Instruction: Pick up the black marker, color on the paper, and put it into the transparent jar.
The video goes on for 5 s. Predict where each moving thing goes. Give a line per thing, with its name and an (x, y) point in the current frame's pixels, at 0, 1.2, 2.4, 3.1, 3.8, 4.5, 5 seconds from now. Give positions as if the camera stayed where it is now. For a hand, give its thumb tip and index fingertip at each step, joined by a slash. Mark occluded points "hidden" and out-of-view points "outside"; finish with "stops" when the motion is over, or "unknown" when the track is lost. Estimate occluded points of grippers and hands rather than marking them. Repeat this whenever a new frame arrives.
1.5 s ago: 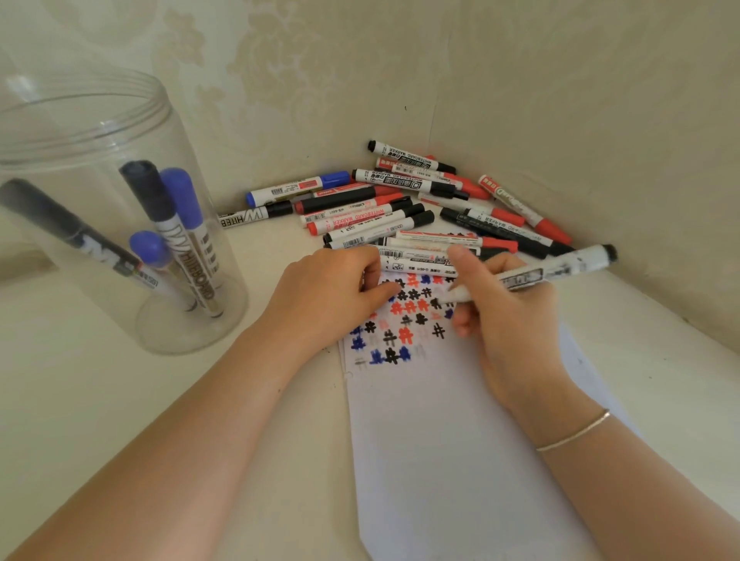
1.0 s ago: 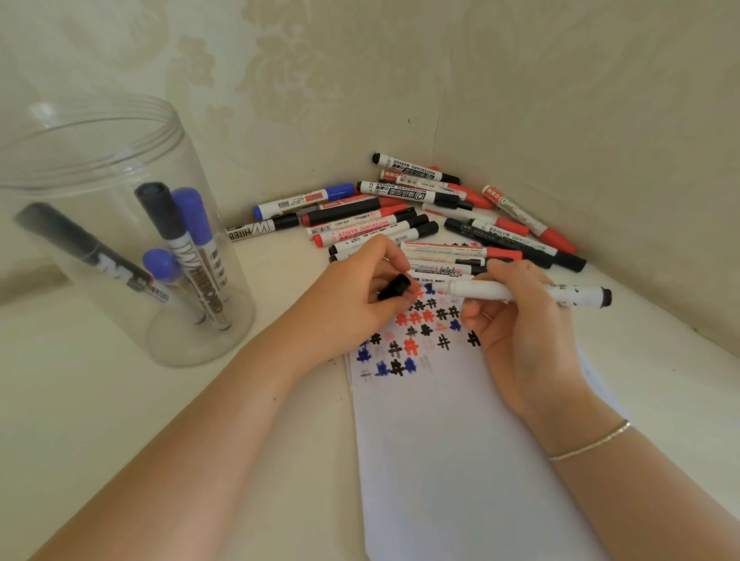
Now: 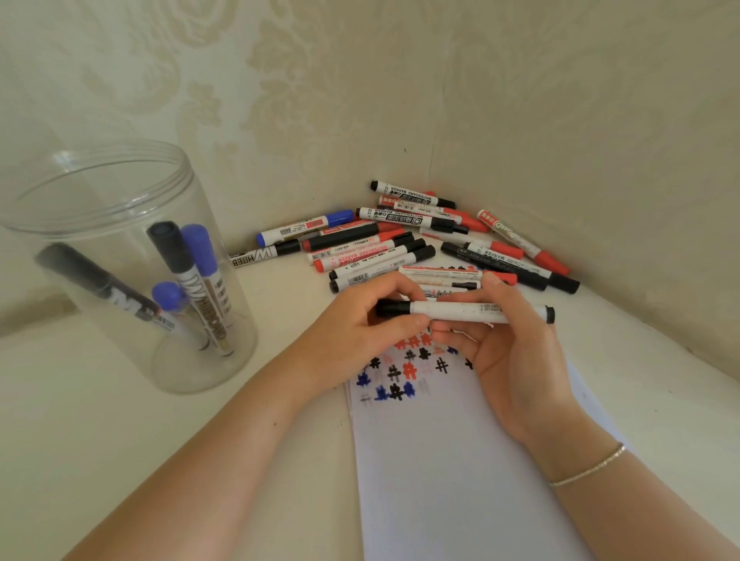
white marker with black cap: (466, 311) (428, 313) outside (123, 187) (156, 243) (183, 291) (183, 291)
black-capped marker with bold label: hidden hidden (395, 292) (291, 190) (317, 135) (410, 171) (510, 279)
left hand: (429, 316)/(433, 304) (417, 296)/(405, 304) outside (126, 127)/(122, 140) (320, 134)/(302, 120) (410, 222)/(426, 198) (394, 294)/(392, 300)
right hand: (479, 280)/(443, 294) (447, 288)/(447, 315) (398, 269)/(393, 263) (275, 171)/(280, 142) (331, 118)/(350, 101) (350, 170)/(379, 200) (428, 296)/(453, 303)

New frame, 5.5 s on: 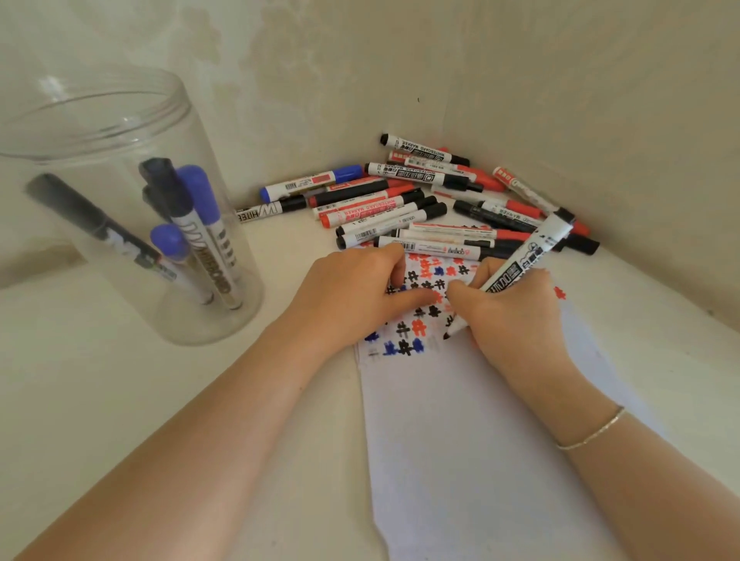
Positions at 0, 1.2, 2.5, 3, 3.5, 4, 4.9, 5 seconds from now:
black-capped marker with bold label: (510, 274) (507, 270) (494, 271) (449, 261) (416, 99) hidden hidden hidden
black-capped marker with barcode: (392, 226) (392, 226) (392, 226) (392, 226) (404, 218) (412, 212) (349, 104) (385, 54)
left hand: (442, 287)/(396, 278) (443, 293)/(395, 280) (441, 286)/(445, 260) (431, 242)/(419, 268) (424, 68)/(388, 40) unknown
right hand: (455, 290)/(465, 302) (455, 289)/(471, 306) (466, 248)/(468, 260) (490, 226)/(476, 257) (441, 103)/(442, 124) (351, 227)/(330, 205) (390, 17)/(397, 16) (423, 4)/outside

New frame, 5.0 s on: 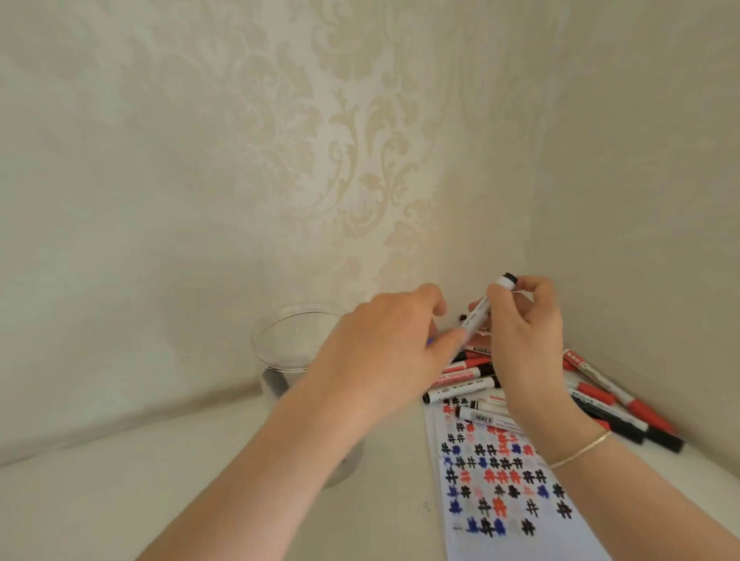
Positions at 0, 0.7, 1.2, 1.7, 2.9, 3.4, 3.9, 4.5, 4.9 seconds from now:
black-capped marker with barcode: (476, 318) (541, 371) (548, 390) (536, 376) (614, 468) (602, 464) (609, 465) (605, 465) (629, 470)
left hand: (467, 319)/(451, 310) (530, 394)/(541, 403) (540, 413)/(542, 440) (517, 402)/(522, 429) (525, 457)/(483, 453) (538, 494)/(480, 459) (539, 493)/(481, 460) (537, 489)/(483, 457) (510, 458)/(516, 417)
right hand: (498, 281)/(501, 281) (497, 359)/(512, 378) (506, 378)/(524, 399) (485, 372)/(506, 395) (563, 466)/(581, 485) (556, 473)/(572, 483) (559, 476)/(567, 482) (557, 466)/(575, 482) (593, 432)/(586, 443)

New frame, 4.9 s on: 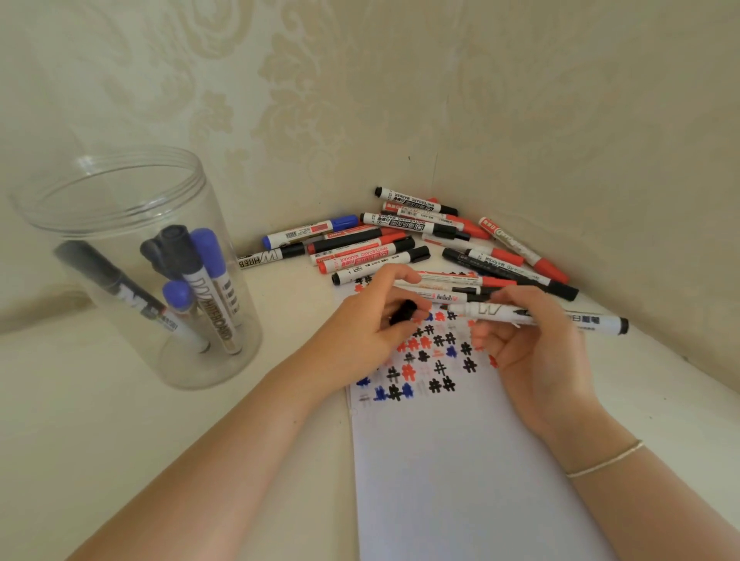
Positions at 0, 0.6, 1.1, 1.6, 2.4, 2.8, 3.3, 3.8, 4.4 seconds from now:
black-capped marker with barcode: (532, 316) (497, 318) (439, 322) (434, 261) outside (171, 237) (182, 260) (192, 282) (192, 282)
black-capped whiteboard marker: (380, 266) (380, 266) (380, 266) (380, 266) (359, 245) (265, 153) (330, 170) (422, 186) (547, 274)
left hand: (419, 325)/(426, 282) (436, 328)/(441, 307) (424, 293)/(401, 330) (424, 233)/(412, 246) outside (165, 207)/(182, 212) (217, 15)/(231, 53) (409, 222)/(424, 197) (434, 278)/(420, 293)
right hand: (502, 286)/(494, 296) (470, 298)/(474, 311) (471, 284)/(481, 331) (467, 236)/(470, 256) (322, 250)/(305, 236) (255, 109)/(261, 88) (342, 118)/(357, 119) (359, 175)/(388, 199) (459, 280)/(483, 292)

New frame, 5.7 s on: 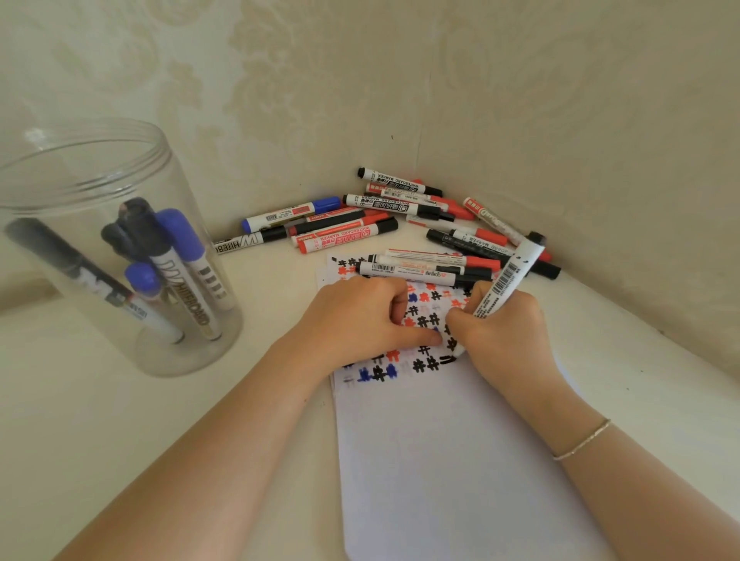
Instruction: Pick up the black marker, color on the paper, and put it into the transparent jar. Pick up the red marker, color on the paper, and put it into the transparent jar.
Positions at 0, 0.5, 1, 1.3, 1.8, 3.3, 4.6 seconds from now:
black-capped whiteboard marker: (499, 293) (503, 295) (527, 292) (513, 295) (479, 299) outside (160, 235)
red marker with black cap: (348, 236) (348, 236) (348, 236) (348, 236) (348, 236) (348, 236) (308, 131)
left hand: (446, 333)/(397, 319) (447, 332)/(398, 318) (401, 289)/(419, 274) (416, 312)/(424, 275) (433, 320)/(442, 291) outside (154, 19)/(173, 47)
right hand: (455, 314)/(471, 323) (451, 312)/(465, 323) (487, 264)/(481, 268) (483, 272)/(494, 286) (463, 279)/(463, 300) (270, 98)/(269, 141) (314, 74)/(327, 65)

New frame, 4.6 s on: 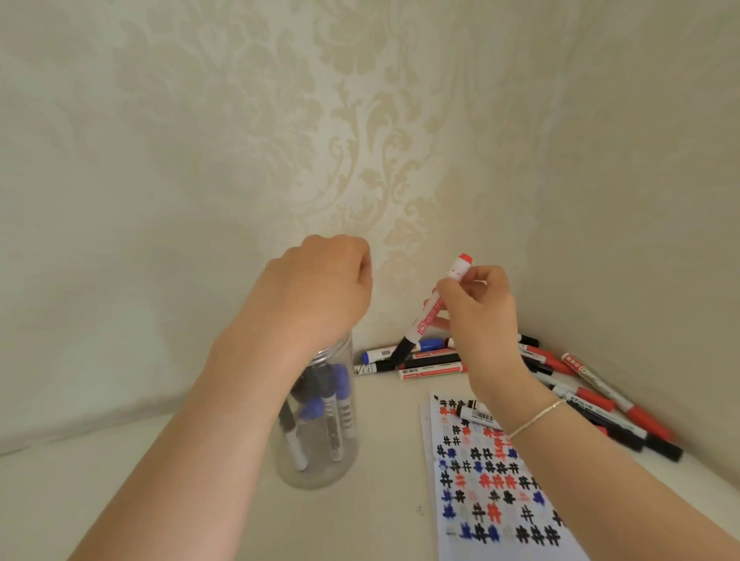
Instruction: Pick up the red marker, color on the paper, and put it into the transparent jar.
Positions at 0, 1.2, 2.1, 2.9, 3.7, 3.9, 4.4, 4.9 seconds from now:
red marker with black cap: (431, 309) (616, 379) (620, 476) (620, 476) (673, 485) (643, 482) (591, 479) (536, 465)
left hand: (360, 263)/(362, 270) (510, 383)/(488, 409) (542, 492)/(482, 470) (542, 493)/(481, 470) (517, 451)/(505, 452) (526, 461)/(534, 456) (542, 485)/(556, 470) (522, 420)/(517, 469)
right hand: (443, 278)/(453, 273) (556, 356)/(560, 363) (569, 477)/(603, 498) (567, 476)/(581, 496) (592, 434)/(600, 456) (613, 438)/(594, 450) (573, 457)/(570, 467) (563, 439)/(573, 487)

